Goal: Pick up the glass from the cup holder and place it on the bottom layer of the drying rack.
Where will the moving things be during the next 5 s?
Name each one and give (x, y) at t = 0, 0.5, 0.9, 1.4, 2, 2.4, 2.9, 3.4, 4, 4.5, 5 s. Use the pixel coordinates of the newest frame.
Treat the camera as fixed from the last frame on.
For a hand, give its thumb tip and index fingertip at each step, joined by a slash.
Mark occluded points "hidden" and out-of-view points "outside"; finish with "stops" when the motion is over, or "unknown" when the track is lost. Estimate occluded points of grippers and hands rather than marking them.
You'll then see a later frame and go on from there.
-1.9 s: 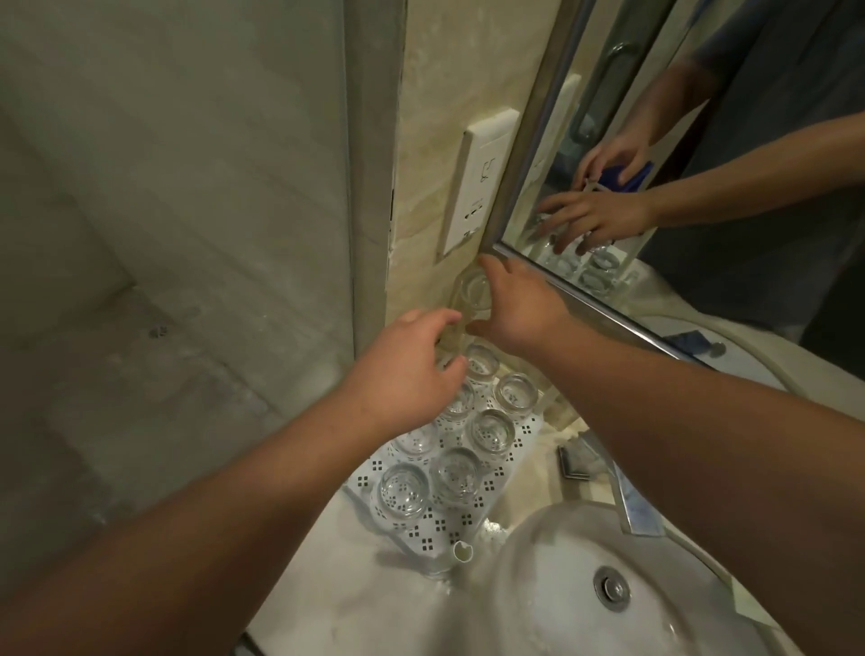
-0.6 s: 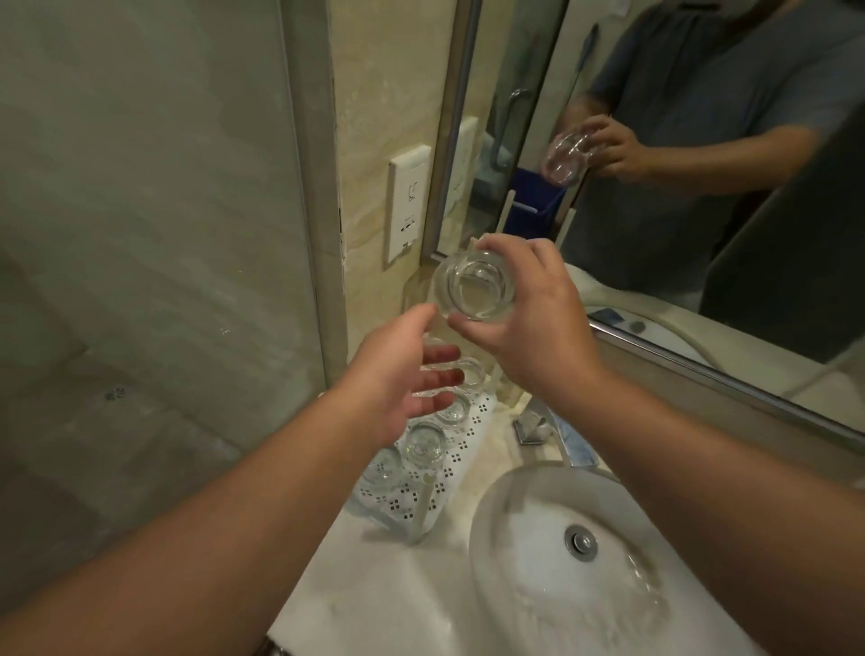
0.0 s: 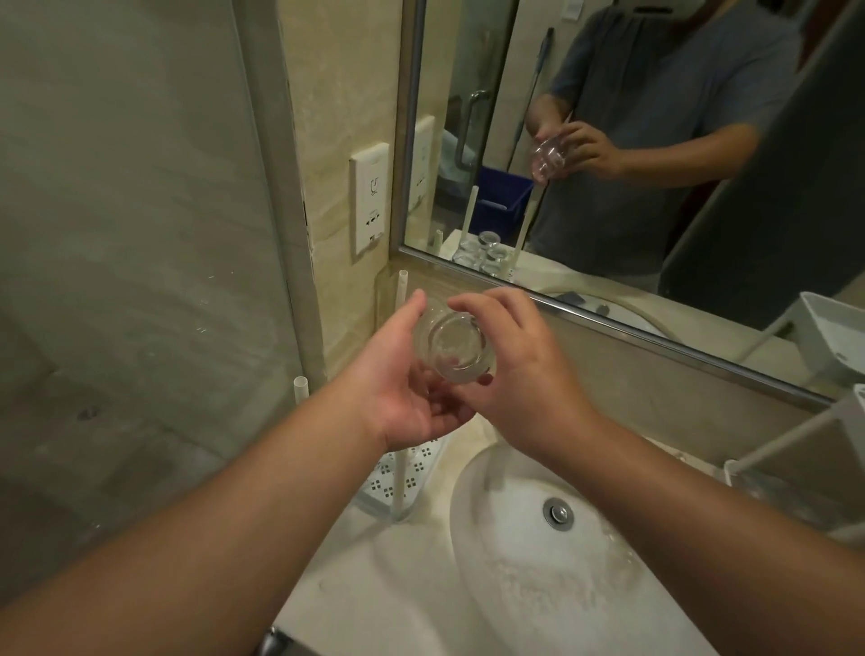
clear drinking glass: (453, 344) (471, 322) (512, 357) (645, 434) outside outside outside outside outside outside outside
left hand: (432, 288)/(480, 365) (501, 320)/(448, 281) (544, 397)/(508, 314) (686, 478)/(659, 391) outside outside outside (859, 647)/(816, 608) outside/(816, 623) outside/(824, 654) outside/(828, 655)
right hand: (447, 379)/(449, 304) (456, 366)/(499, 281) (488, 403)/(534, 319) (610, 471)/(668, 396) (852, 624)/outside outside outside outside outside outside outside

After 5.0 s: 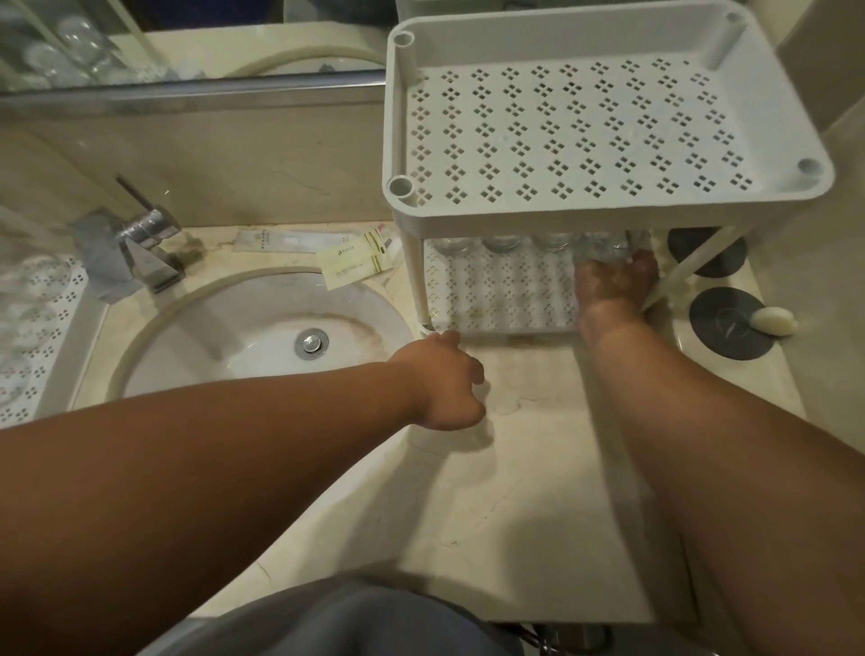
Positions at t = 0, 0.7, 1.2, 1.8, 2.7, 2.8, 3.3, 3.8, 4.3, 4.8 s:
left hand: (477, 399)/(485, 371) (414, 399)/(416, 356) (211, 396)/(216, 354) outside outside outside outside outside outside outside
right hand: (592, 265)/(631, 252) (537, 306)/(573, 283) (272, 390)/(288, 353) outside outside outside outside outside outside outside

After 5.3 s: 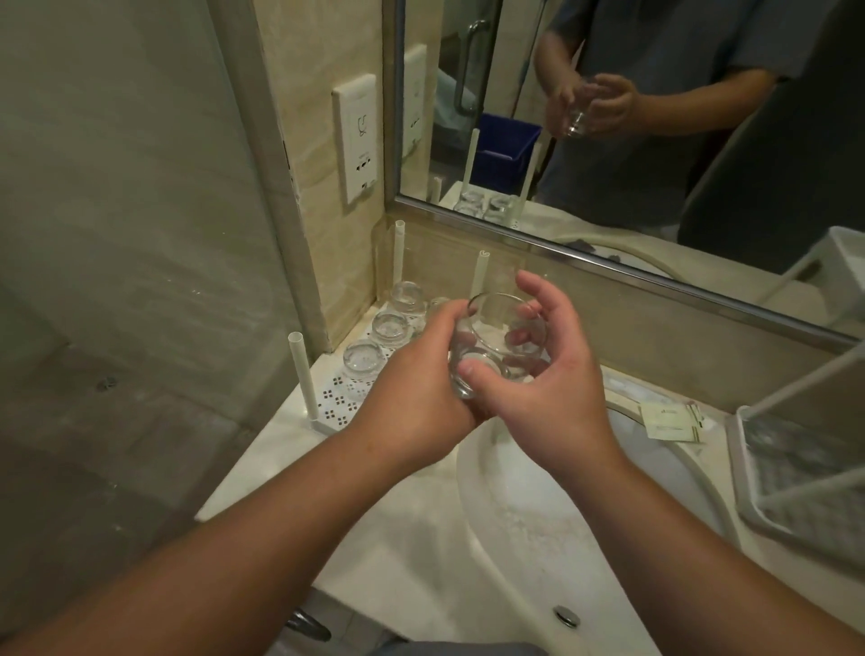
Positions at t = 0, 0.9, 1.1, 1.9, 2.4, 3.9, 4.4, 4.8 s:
clear drinking glass: (497, 344) (820, 498) outside outside (844, 495) (795, 472) (801, 472) (785, 464)
left hand: (509, 402)/(489, 303) (785, 545)/(780, 459) (853, 581)/(844, 486) outside/(860, 475) (858, 543)/outside (857, 546)/(863, 469) (849, 540)/(852, 463) (802, 544)/(787, 465)
right hand: (461, 370)/(515, 271) (784, 521)/(855, 444) outside outside (818, 505)/(859, 477) (776, 478)/(807, 457) (787, 483)/(816, 460) (827, 538)/(860, 517)

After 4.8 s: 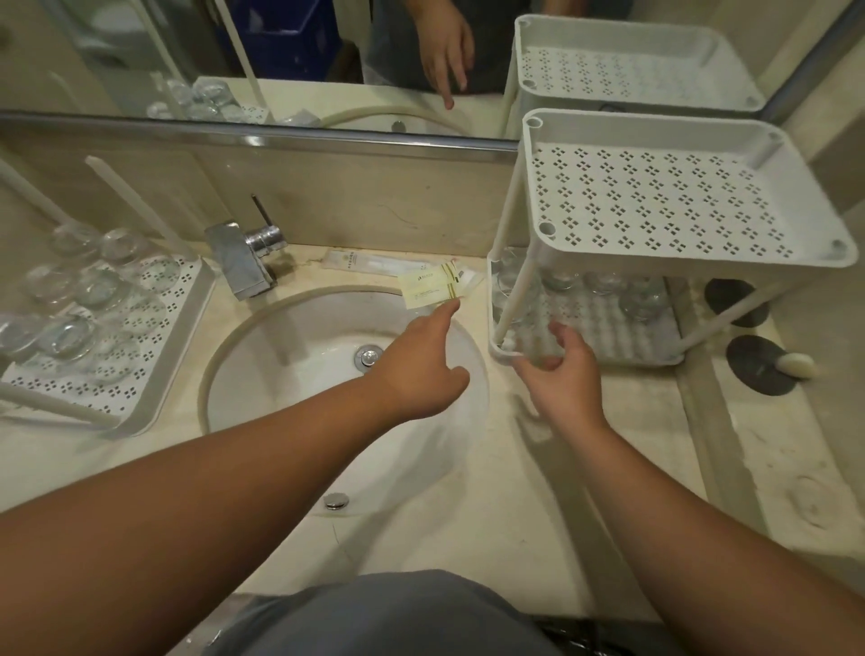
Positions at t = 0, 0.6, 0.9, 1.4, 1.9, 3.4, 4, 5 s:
clear drinking glass: (76, 344) (76, 344) (76, 344) (76, 344) (63, 342) outside outside outside
left hand: (460, 367)/(455, 296) (236, 358)/(228, 283) (42, 310)/(11, 208) outside outside outside outside outside
right hand: (511, 351)/(549, 321) (285, 365)/(308, 312) (104, 342)/(117, 270) (21, 333)/(11, 283) (62, 360)/(16, 325) outside outside outside

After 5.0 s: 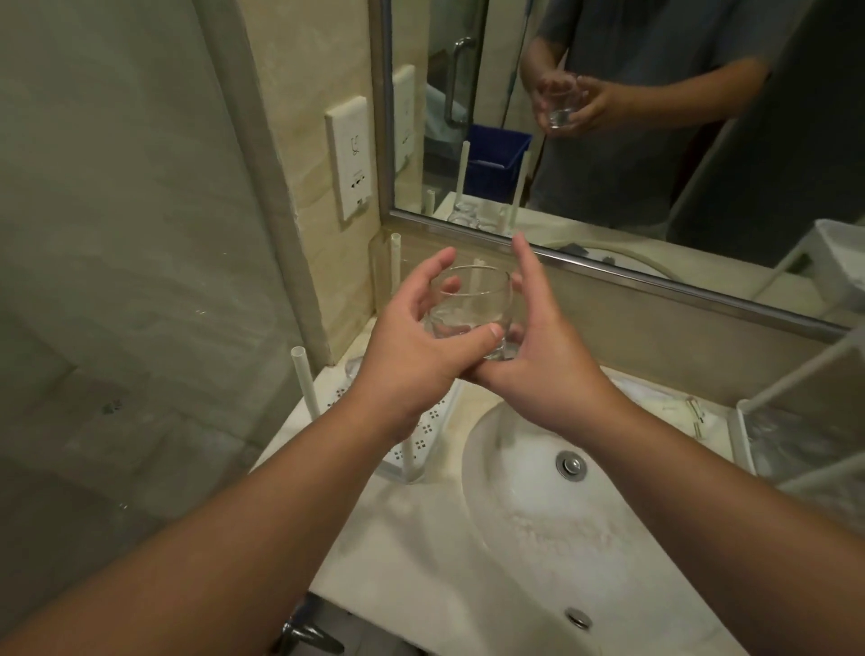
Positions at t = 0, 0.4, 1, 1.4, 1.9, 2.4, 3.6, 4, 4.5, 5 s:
clear drinking glass: (472, 311) (641, 354) outside outside outside outside (851, 490) (840, 483) stops
left hand: (500, 331)/(458, 242) (660, 380)/(628, 285) outside/(851, 396) outside outside outside (820, 583)/(807, 534) (830, 574)/(816, 527) (824, 584)/(811, 530) (790, 526)/(780, 487)
right hand: (441, 371)/(514, 226) (592, 399)/(638, 300) (815, 499)/outside outside outside outside (819, 496)/outside (811, 482)/(855, 472) (834, 497)/outside (823, 527)/(843, 508)

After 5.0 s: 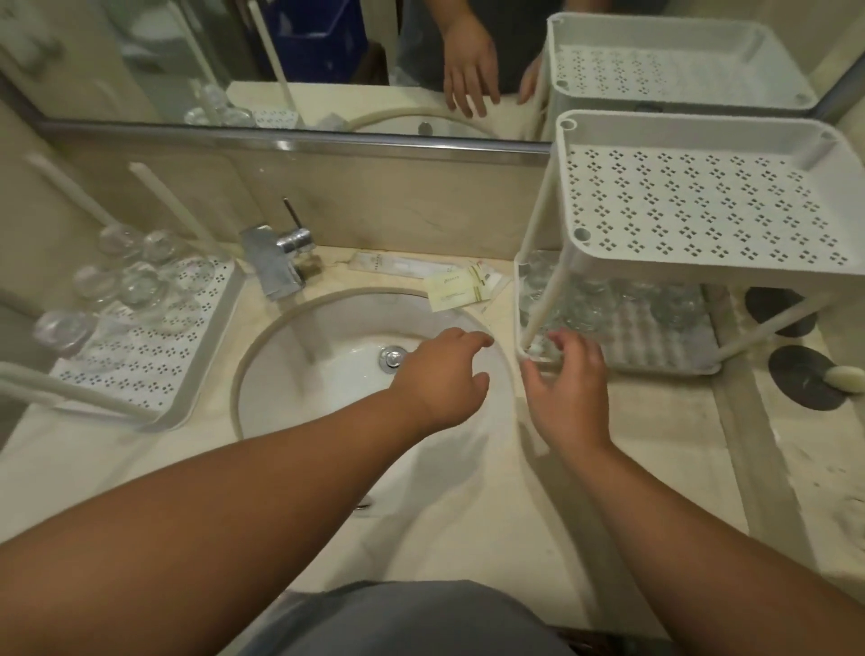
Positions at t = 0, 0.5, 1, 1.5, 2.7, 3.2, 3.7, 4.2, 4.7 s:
clear drinking glass: (68, 334) (68, 334) hidden hidden (30, 308) outside outside outside (50, 216)
left hand: (483, 369)/(489, 333) (266, 305)/(272, 263) (10, 261)/(2, 223) (49, 310)/(30, 276) (47, 322)/(24, 277) outside outside outside outside
right hand: (525, 360)/(548, 335) (304, 324)/(308, 289) (89, 296)/(82, 267) (80, 306)/(80, 279) (109, 319)/(123, 292) (52, 252)/(90, 276) outside/(13, 209) outside/(19, 158) (15, 246)/(61, 156)

